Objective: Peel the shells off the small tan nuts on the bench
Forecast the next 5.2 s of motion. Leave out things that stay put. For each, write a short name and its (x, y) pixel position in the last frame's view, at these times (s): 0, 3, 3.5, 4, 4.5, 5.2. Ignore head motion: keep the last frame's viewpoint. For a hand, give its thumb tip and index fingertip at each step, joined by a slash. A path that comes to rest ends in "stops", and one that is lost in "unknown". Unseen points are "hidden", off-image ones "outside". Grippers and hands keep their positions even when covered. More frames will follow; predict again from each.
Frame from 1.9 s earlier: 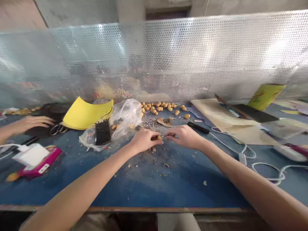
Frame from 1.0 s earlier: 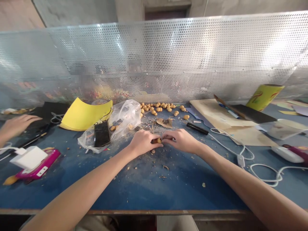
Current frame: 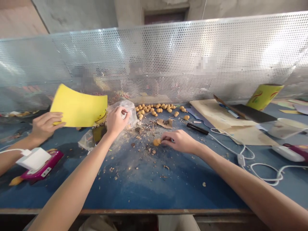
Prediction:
small tan nut: hidden (80, 126) (92, 119) (101, 112) (117, 123) (151, 144)
translucent white plastic bag: (121, 119) (131, 125) stops

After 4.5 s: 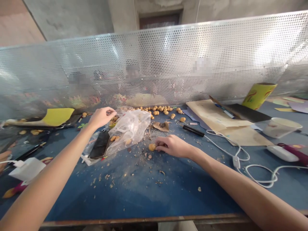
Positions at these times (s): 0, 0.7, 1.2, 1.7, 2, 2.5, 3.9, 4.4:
small tan nut: (114, 127) (147, 149) (147, 148) (147, 151) (147, 151) (147, 151) (150, 145) (148, 143)
translucent white plastic bag: (125, 130) (125, 130) (125, 130) (125, 126) (118, 124) (118, 124) (117, 126) (117, 126)
small thin metal blade: (163, 145) hidden hidden (162, 146) (162, 146) (162, 146) (158, 145) (156, 143)
left hand: (116, 114)/(115, 114) (156, 156)/(156, 150) (154, 151)/(154, 148) (148, 133)/(151, 126) (128, 121)/(128, 117) (133, 120)/(133, 120) (152, 149)/(154, 144) (152, 146)/(153, 144)

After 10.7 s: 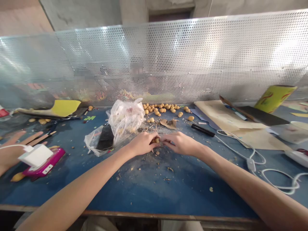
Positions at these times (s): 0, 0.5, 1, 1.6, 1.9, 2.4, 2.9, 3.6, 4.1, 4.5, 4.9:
left hand: (159, 144)/(160, 139) (159, 143)/(159, 139) (159, 143)/(159, 139) (159, 143)/(159, 139) (159, 143)/(159, 138) (158, 144)/(159, 139) (159, 143)/(159, 139) (158, 140)/(157, 137) (126, 107)/(127, 104) (127, 113)/(128, 112) (144, 110)/(143, 108)
right hand: (165, 142)/(162, 144) (166, 142)/(162, 143) (166, 142)/(162, 143) (166, 142)/(162, 142) (166, 141)/(162, 141) (166, 142)/(162, 143) (166, 142)/(163, 143) (169, 140)/(166, 142) (167, 142)/(163, 144) (167, 142)/(162, 143) (167, 139)/(160, 138)

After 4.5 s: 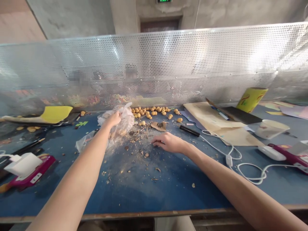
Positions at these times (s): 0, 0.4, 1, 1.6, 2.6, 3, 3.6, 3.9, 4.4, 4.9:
small thin metal blade: (156, 142) (155, 140) (153, 138) stops
left hand: (119, 117)/(120, 116) (135, 114)/(133, 112) (149, 143)/(149, 141) (151, 144)/(148, 142) stops
right hand: (156, 144)/(151, 145) (155, 141)/(149, 140) (155, 138)/(151, 137) (153, 139)/(150, 138) stops

